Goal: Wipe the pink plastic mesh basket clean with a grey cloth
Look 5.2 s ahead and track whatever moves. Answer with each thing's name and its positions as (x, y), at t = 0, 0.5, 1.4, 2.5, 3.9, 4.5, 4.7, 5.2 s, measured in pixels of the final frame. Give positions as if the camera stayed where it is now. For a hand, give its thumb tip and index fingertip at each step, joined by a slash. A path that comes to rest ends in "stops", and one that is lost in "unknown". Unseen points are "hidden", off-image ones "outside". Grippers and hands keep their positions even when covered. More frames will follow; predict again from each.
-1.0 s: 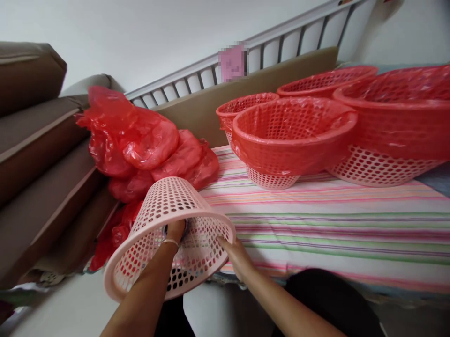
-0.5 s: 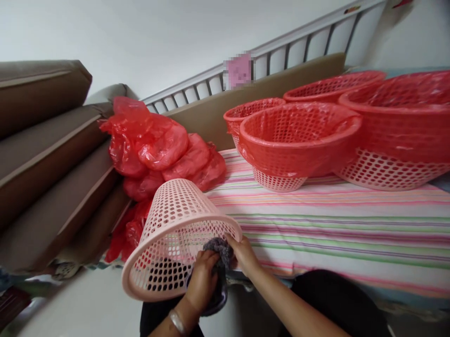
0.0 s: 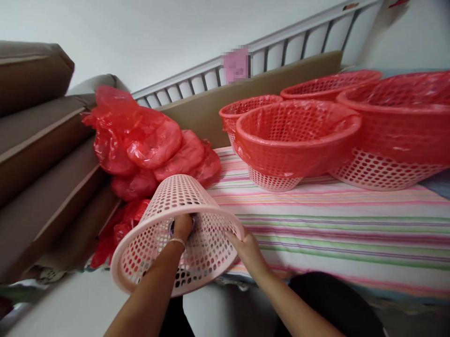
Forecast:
grey-purple cloth: (206, 261) (203, 249) hidden (183, 219) hidden (212, 272) (194, 236) (188, 228)
right hand: (223, 233)/(222, 226) (227, 230)/(223, 228) (224, 226)/(223, 227) (218, 240)/(217, 237) (220, 236)/(220, 238) (219, 235)/(218, 236) (219, 237)/(219, 238) (226, 231)/(225, 224)

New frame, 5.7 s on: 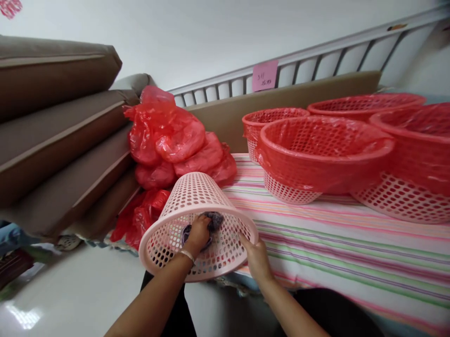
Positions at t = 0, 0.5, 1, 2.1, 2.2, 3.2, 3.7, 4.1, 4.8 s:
unlined pink plastic mesh basket: (198, 227) (199, 229) (200, 229) (190, 230) (190, 230) (209, 225) (203, 223) (212, 219) (216, 219)
grey-purple cloth: (205, 229) (205, 230) (206, 230) (191, 233) (191, 233) (197, 254) (200, 264) (206, 221) (206, 222)
left hand: (204, 229)/(213, 223) (206, 230)/(214, 227) (206, 228)/(215, 224) (155, 267)/(153, 272) (156, 264)/(156, 258) (176, 259)/(180, 247) (174, 256)/(173, 240) (186, 252)/(186, 236) (187, 254)/(188, 238)
right hand: (237, 232)/(237, 229) (237, 233)/(236, 232) (237, 235)/(237, 230) (220, 315)/(219, 300) (214, 309)/(209, 296) unknown

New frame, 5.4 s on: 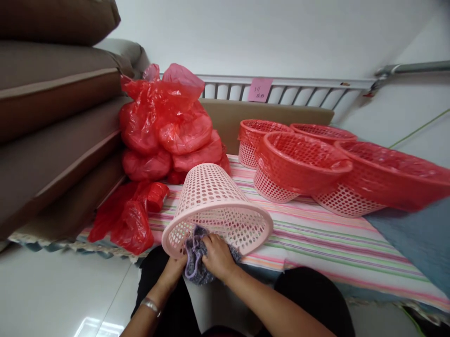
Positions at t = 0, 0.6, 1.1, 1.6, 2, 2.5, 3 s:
unlined pink plastic mesh basket: (214, 212) (216, 211) (220, 216) (223, 218) (217, 216) (215, 219) (213, 216)
grey-purple cloth: (202, 256) (201, 254) (202, 250) (210, 210) (206, 212) (200, 235) (203, 208)
left hand: (194, 249)/(192, 233) (187, 245)/(186, 233) (193, 250)/(194, 237) (195, 250)/(191, 238) (186, 241)/(186, 237) (184, 240)/(188, 238) (177, 236)/(182, 233)
right hand: (206, 255)/(202, 243) (204, 249)/(201, 237) (205, 245)/(201, 232) (203, 194)/(203, 189) (204, 202)/(202, 195) (200, 229)/(199, 220) (201, 188)/(203, 180)

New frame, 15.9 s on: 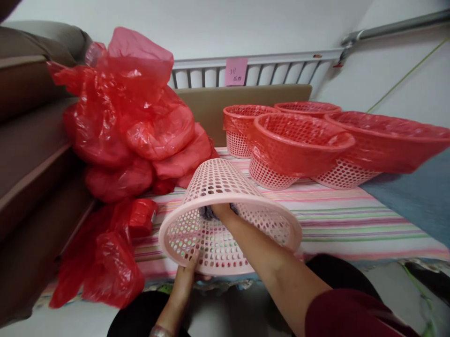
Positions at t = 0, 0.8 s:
grey-purple cloth: (213, 211) (216, 224)
right hand: (210, 189)/(205, 186) (207, 236)/(206, 225)

